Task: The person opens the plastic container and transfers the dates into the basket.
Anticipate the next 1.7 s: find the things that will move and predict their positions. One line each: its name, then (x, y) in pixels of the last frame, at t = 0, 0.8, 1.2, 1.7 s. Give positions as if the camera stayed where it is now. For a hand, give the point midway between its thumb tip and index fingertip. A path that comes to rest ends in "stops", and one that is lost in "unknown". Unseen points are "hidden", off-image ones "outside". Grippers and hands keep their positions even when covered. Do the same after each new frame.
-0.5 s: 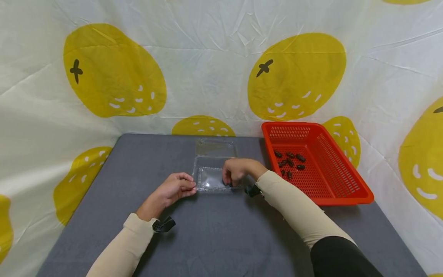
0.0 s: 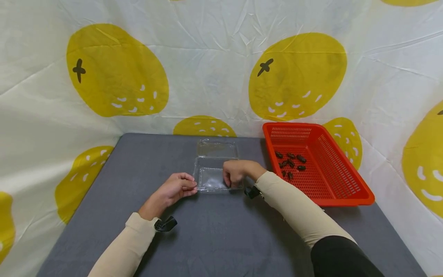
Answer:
dark brown date: (229, 185) (227, 173) (238, 166) (257, 160)
right hand: (238, 186) (234, 172) (243, 165) (263, 159)

